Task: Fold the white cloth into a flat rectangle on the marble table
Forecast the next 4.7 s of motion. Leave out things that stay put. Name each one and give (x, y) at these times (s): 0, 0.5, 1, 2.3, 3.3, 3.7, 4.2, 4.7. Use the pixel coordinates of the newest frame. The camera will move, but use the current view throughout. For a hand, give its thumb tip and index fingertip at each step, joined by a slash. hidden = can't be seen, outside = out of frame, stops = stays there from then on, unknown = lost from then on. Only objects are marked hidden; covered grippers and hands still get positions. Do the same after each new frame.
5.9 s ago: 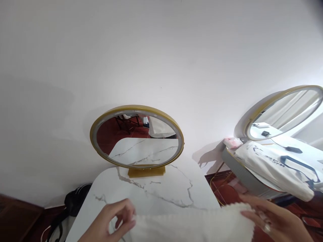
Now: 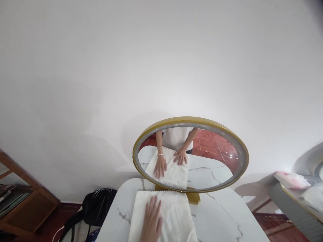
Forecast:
white cloth: (163, 222) (176, 229) (154, 234) (138, 219) (130, 234) outside outside (142, 234)
left hand: (159, 216)/(162, 201) (197, 230)/(198, 208) (175, 223)/(178, 204) (140, 193)/(139, 184) (115, 239)/(113, 222) outside outside/(170, 227) outside/(122, 237)

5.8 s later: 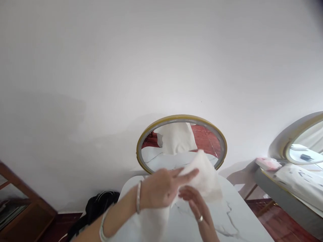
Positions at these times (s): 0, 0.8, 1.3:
white cloth: (183, 187) (183, 142) (162, 158)
left hand: (177, 187)/(198, 171) (183, 116)/(183, 115) (142, 149)/(135, 143)
right hand: (190, 201)/(183, 191) (203, 135)/(211, 127) (162, 158)/(155, 151)

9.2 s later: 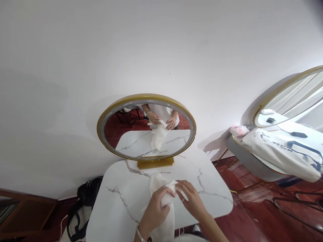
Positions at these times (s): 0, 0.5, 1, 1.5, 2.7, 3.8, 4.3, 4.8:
white cloth: (163, 205) (162, 208) (165, 201) (183, 191) (202, 189) (189, 174) (195, 179) (192, 171)
left hand: (164, 209)/(174, 200) (153, 210)/(162, 200) (145, 204)/(143, 202) (151, 190)/(147, 193) (173, 169)/(172, 164) (179, 156)/(178, 151) (183, 200)/(183, 185) (183, 187)/(183, 175)
right hand: (179, 191)/(174, 186) (178, 190)/(177, 190) (186, 176)/(186, 174) (213, 159)/(211, 159) (216, 155)/(216, 149) (184, 152)/(184, 148) (202, 189)/(202, 175) (199, 177)/(199, 166)

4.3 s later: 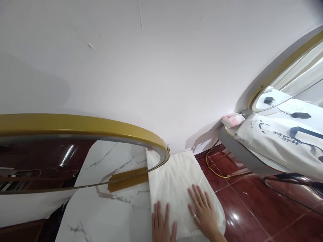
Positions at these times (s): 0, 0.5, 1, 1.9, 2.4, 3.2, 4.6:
white cloth: (182, 194) (177, 183) (177, 187) (182, 185) (185, 185) (185, 211) (147, 222)
left hand: (169, 221)/(167, 205) (168, 205)/(166, 192) (175, 193)/(173, 179) (181, 205)/(178, 189) (185, 205)/(181, 189) (149, 184)/(151, 180) (162, 188)/(161, 175)
right hand: (190, 205)/(189, 189) (186, 189)/(185, 177) (175, 164)/(174, 154) (186, 178)/(184, 166) (191, 184)/(190, 170) (192, 212)/(191, 197) outside/(143, 240)

